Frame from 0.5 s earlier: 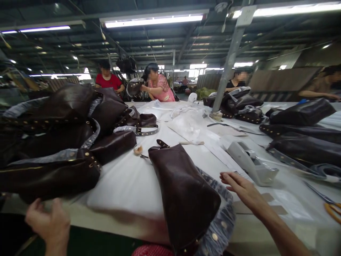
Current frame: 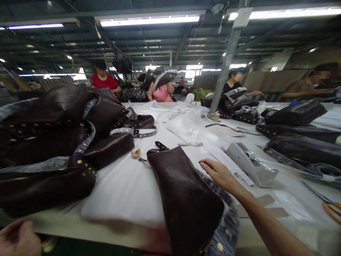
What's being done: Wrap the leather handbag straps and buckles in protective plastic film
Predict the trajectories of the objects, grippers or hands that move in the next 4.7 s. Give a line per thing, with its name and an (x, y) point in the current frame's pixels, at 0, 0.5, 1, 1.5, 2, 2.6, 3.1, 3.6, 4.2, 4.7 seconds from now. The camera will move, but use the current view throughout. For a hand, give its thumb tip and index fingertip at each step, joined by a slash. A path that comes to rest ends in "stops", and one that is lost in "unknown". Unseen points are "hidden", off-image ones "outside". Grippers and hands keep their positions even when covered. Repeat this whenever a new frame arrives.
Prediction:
dark brown leather handbag: (186, 198) (175, 183) (182, 176) (186, 182) (184, 184) (182, 196) (184, 197) (192, 207) (192, 204) (196, 132)
right hand: (200, 162)/(198, 166) (172, 159)/(171, 152) (187, 132)/(189, 125) (201, 121)/(198, 130) (197, 113)/(193, 128) (197, 120)/(187, 129) (203, 155)/(197, 148) (191, 182)/(192, 168) (202, 163)/(201, 169) (245, 127)/(239, 122)

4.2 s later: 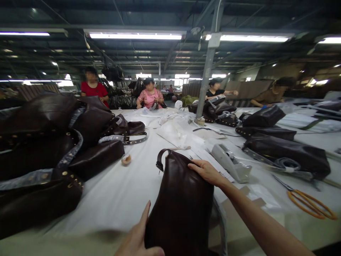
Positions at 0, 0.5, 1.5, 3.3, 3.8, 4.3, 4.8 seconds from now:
dark brown leather handbag: (181, 206) (182, 136) (157, 165) stops
small translucent plastic sleeve: hidden hidden hidden (183, 144) (188, 143) (198, 151) (186, 207)
left hand: (159, 254)/(154, 200) (140, 159)/(153, 137) (203, 195)/(198, 199) unknown
right hand: (188, 165)/(188, 171) (218, 131)/(214, 127) (196, 180)/(188, 168) (185, 141)/(184, 142) (189, 139)/(190, 140) (197, 149)/(198, 151) (194, 212)/(199, 222)

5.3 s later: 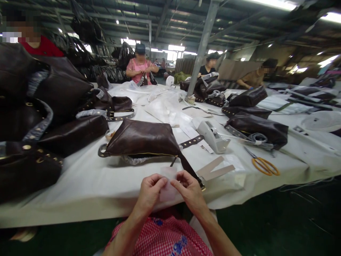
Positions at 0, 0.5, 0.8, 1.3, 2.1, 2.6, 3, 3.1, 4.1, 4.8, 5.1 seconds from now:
small translucent plastic sleeve: (168, 185) (176, 191) (174, 189) (170, 184) (161, 185) (159, 194) (157, 193) (155, 192) (163, 189) (163, 186) (161, 185)
left hand: (167, 180)/(164, 187) (175, 179)/(172, 188) (172, 177)/(170, 187) (169, 175)/(170, 181) (165, 170)/(158, 176) (165, 178)/(165, 180) (164, 176)/(165, 182) (163, 177)/(163, 183) (169, 177)/(165, 183) (170, 177)/(166, 182) (168, 175)/(164, 180)
right hand: (170, 182)/(176, 183) (175, 175)/(174, 180) (179, 172)/(173, 173) (174, 173)/(177, 175) (199, 150)/(200, 153) (188, 161)/(187, 163) (169, 161)/(170, 164) (169, 162)/(170, 165) (178, 162)/(180, 167) stops

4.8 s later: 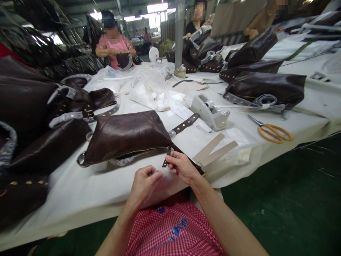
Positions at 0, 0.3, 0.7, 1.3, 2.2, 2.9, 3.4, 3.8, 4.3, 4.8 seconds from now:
small translucent plastic sleeve: (153, 186) (151, 186) (151, 189) (152, 189) (152, 188) (153, 188) (157, 184) (157, 186) (161, 182) (163, 175)
left hand: (160, 174)/(157, 180) (157, 173)/(154, 179) (158, 175)/(155, 181) (160, 175)/(158, 180) (158, 174)/(153, 180) (161, 173)/(156, 179) (162, 170)/(158, 172) (160, 171)/(156, 170) (164, 166)/(159, 168) (164, 156)/(160, 160)
right hand: (165, 157)/(171, 160) (163, 158)/(170, 161) (162, 159)/(168, 161) (163, 158)/(169, 161) (164, 158)/(169, 162) (163, 159)/(168, 162) (163, 158)/(169, 162) (163, 159)/(170, 161) (164, 159)/(170, 162) (178, 150)/(171, 150)

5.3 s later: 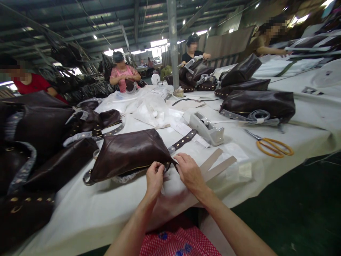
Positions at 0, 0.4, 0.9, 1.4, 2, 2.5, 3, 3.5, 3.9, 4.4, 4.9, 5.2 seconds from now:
small translucent plastic sleeve: (163, 181) (164, 183) (164, 174) (165, 180) (164, 179) (163, 186) (160, 188) (160, 181) (166, 175) stops
left hand: (164, 166)/(163, 169) (167, 168)/(165, 173) (163, 169)/(165, 174) (161, 174)/(160, 180) (159, 169)/(160, 175) (170, 176)/(169, 181) (165, 175)/(166, 178) (163, 174)/(163, 178) (163, 178)/(168, 179) (165, 176)/(167, 179) (166, 176)/(169, 180) (167, 170)/(164, 178)
right hand: (179, 165)/(172, 160) (177, 163)/(171, 152) (172, 168)/(169, 164) (167, 170)/(171, 166) (170, 174)/(171, 168) (166, 171)/(171, 168) (173, 172)/(166, 173) (166, 170)/(166, 174) (167, 168)/(162, 169) (170, 166)/(166, 172) (173, 168)/(169, 176) (171, 171)/(169, 178)

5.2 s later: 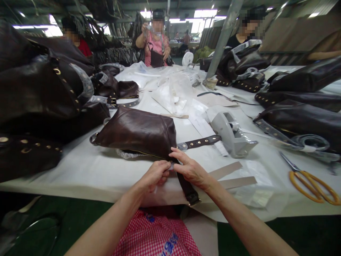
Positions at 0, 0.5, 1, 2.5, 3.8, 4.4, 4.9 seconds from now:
dark brown leather handbag: (139, 133) (137, 133) (133, 132) (130, 132) (130, 130) (134, 133) (132, 133)
small translucent plastic sleeve: (170, 167) (173, 173) (171, 172) (163, 168) (169, 159) (166, 167) (166, 168)
left hand: (173, 163)/(167, 169) (170, 165)/(168, 171) (168, 164)/(167, 168) (170, 164)/(166, 168) (165, 164)/(167, 168) (163, 168)/(164, 173) (162, 167)/(167, 167)
right hand: (176, 164)/(172, 170) (179, 172)/(174, 172) (172, 167)/(171, 168) (166, 158)/(167, 163) unknown

